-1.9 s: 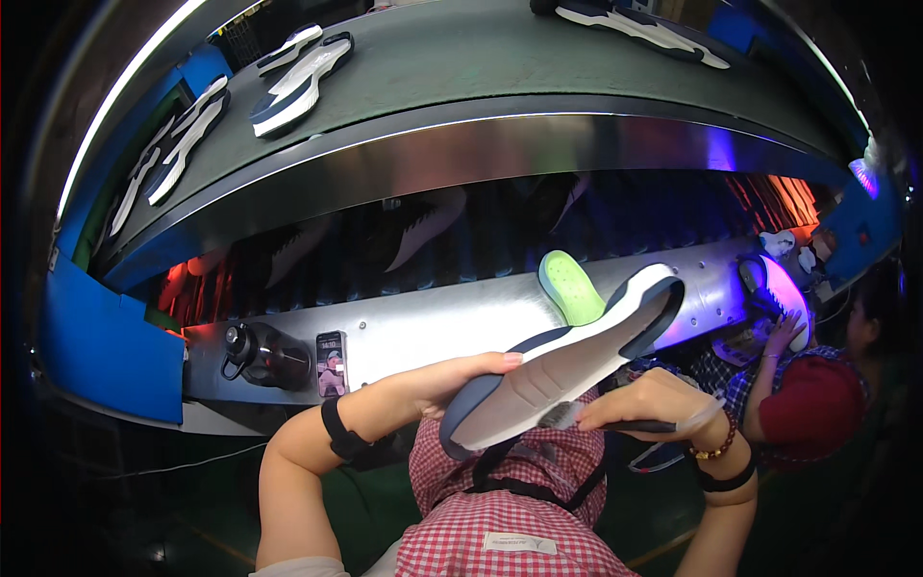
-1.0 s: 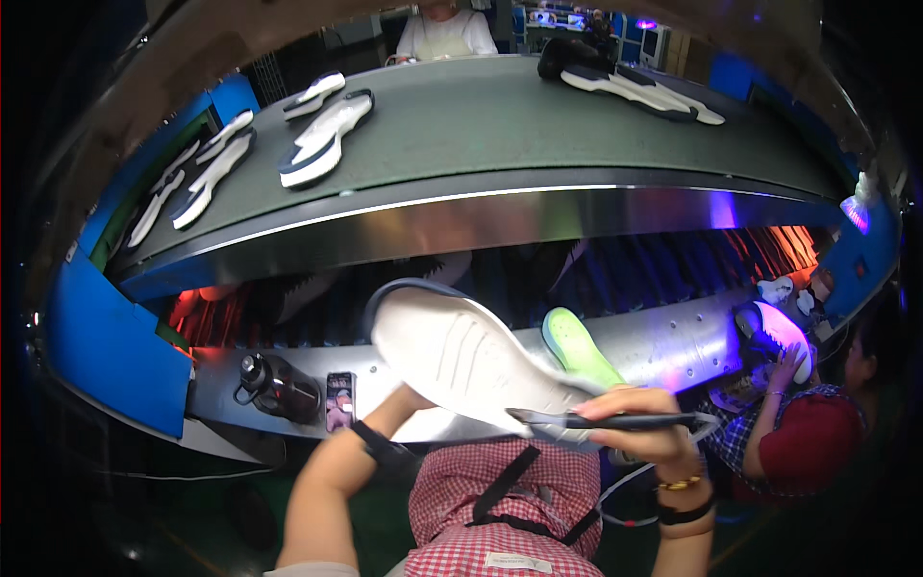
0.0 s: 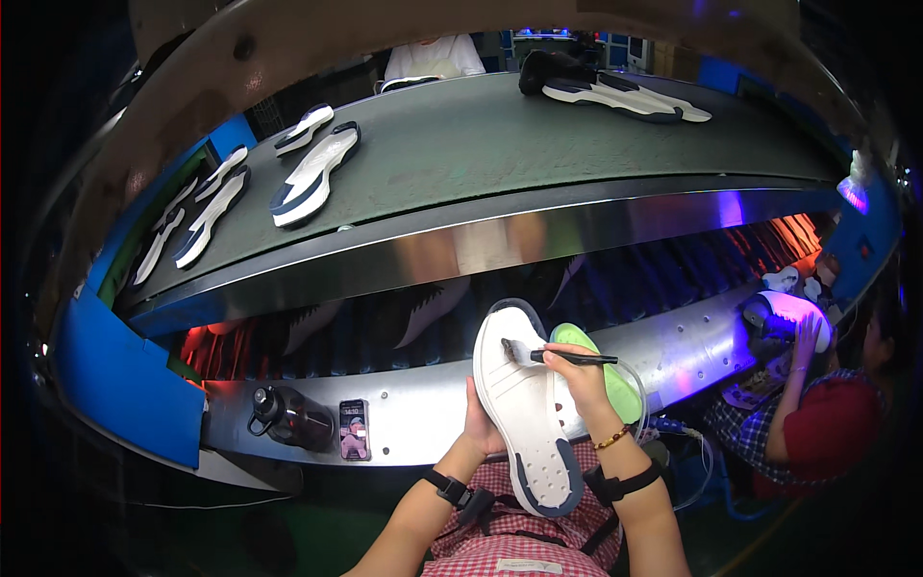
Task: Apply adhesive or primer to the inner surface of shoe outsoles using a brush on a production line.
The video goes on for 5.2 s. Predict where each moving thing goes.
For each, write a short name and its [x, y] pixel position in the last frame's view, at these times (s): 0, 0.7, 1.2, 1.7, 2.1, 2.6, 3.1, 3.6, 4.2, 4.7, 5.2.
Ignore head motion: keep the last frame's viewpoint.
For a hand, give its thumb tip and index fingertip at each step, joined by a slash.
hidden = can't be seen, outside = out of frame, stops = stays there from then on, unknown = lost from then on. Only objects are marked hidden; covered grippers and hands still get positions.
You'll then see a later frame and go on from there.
white and navy shoe outsole: [525, 408] [530, 409] [511, 396] [477, 366] [449, 360] [434, 351] [448, 308] [522, 318] [593, 364] [589, 404] [575, 411]
black glue brush with tube: [560, 356] [573, 379] [565, 444] [583, 437] [576, 462] [604, 441] [609, 437] [590, 449] [597, 473] [625, 464] [635, 467]
left hand: [469, 376]/[532, 372] [465, 383]/[534, 373] [443, 377]/[509, 354] [406, 373]/[498, 336] [408, 367]/[474, 330] [377, 368]/[448, 308] [374, 365]/[449, 313] [459, 390]/[529, 362] [526, 403]/[564, 386] [562, 410]/[562, 403] [510, 422]/[527, 422]
right hand: [548, 357]/[545, 347] [557, 386]/[554, 370] [543, 461]/[535, 446] [563, 453]/[557, 433] [562, 473]/[556, 457] [584, 458]/[578, 438] [608, 449]/[600, 430] [577, 463]/[568, 445] [582, 487]/[567, 475] [613, 486]/[589, 482] [635, 479]/[609, 478]

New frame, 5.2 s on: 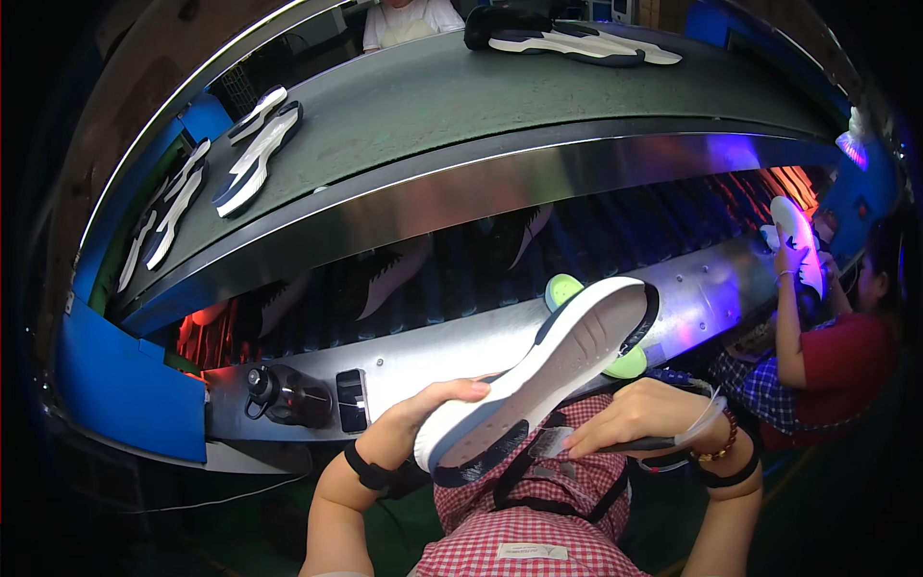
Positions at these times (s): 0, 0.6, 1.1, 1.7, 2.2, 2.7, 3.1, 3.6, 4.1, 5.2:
white and navy shoe outsole: [538, 381] [538, 362] [538, 365] [559, 347] [542, 353] [544, 350] [541, 336] [474, 66] [479, 34] [479, 34]
black glue brush with tube: [606, 443] [630, 413] [645, 367] [586, 380] [562, 384] [634, 324] [571, 434] [676, 349] [671, 354] hidden
white and navy shoe outsole: [565, 48] [565, 48] [565, 48] [565, 48] [565, 48] [565, 48] [565, 48] [565, 48] [565, 48] [594, 52]
left hand: [465, 395]/[490, 392] [429, 393]/[471, 384] [419, 399]/[462, 382] [474, 372]/[525, 377] [473, 374]/[515, 378] [468, 374]/[514, 376] [462, 368]/[505, 372] [420, 115]/[480, 93] [606, 87]/[570, 75] [588, 95]/[585, 64]
right hand: [606, 455]/[578, 454] [624, 425]/[608, 415] [640, 384]/[626, 371] [577, 391]/[564, 379] [554, 389]/[557, 372] [620, 333]/[616, 318] [554, 447]/[539, 431] [704, 360]/[691, 350] [693, 365]/[683, 355] [647, 381]/[644, 372]

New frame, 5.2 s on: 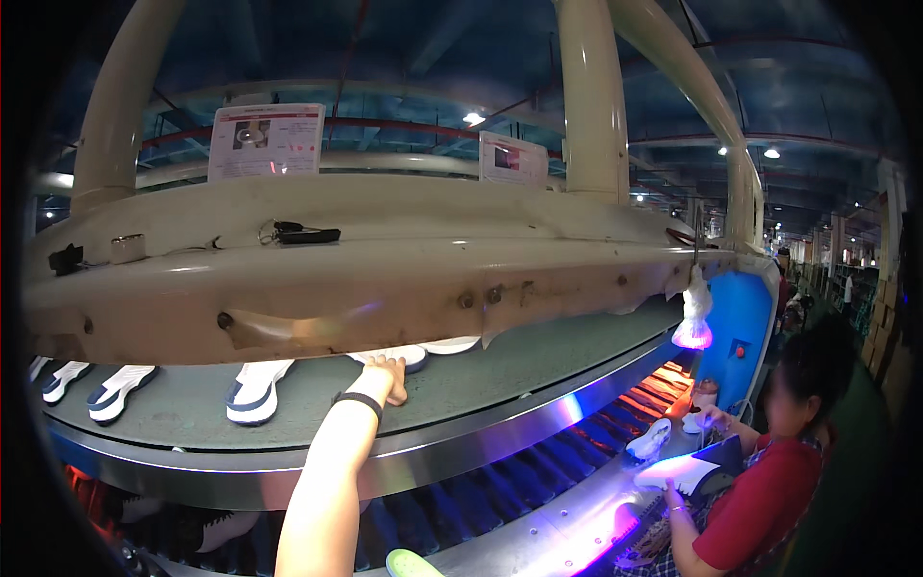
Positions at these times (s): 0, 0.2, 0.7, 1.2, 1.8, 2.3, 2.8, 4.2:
white and navy shoe outsole: [392, 356] [377, 372] [342, 453] [328, 450] [377, 366] [420, 375] [461, 348] outside
white and navy shoe outsole: [448, 345] [448, 345] [448, 345] [448, 345] [448, 345] [429, 339] hidden [350, 318]
left hand: [383, 403]/[385, 368] [378, 408]/[366, 394] [314, 504]/[308, 478] [298, 514]/[321, 476] [365, 338]/[381, 350] [415, 372]/[430, 370] [450, 338]/[454, 340] outside

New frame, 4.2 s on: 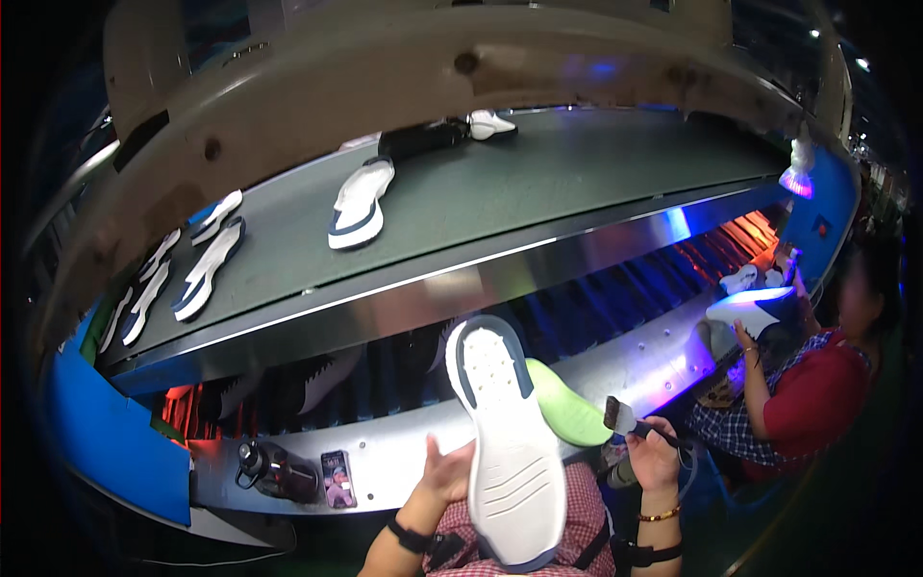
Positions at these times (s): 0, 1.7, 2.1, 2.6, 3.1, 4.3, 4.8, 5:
black glue brush with tube: [640, 427] [515, 447] [551, 425] [555, 469] [572, 450] [609, 454] [603, 455] [574, 467]
white and navy shoe outsole: [508, 440] [497, 436] [511, 454] [498, 439] [475, 421] [460, 410] [462, 374] [494, 363]
left hand: [437, 444]/[504, 436] [441, 414]/[479, 397] [435, 423]/[488, 395] [416, 423]/[488, 386] [379, 423]/[438, 362] [358, 426]/[410, 341] [372, 384]/[434, 339] [444, 442]/[503, 408]
right hand: [648, 437]/[648, 420] [509, 453]/[507, 439] [534, 431]/[531, 415] [536, 479]/[529, 465] [557, 459]/[553, 444] [598, 477]/[590, 461] [602, 469]/[594, 452] [569, 474]/[559, 462]

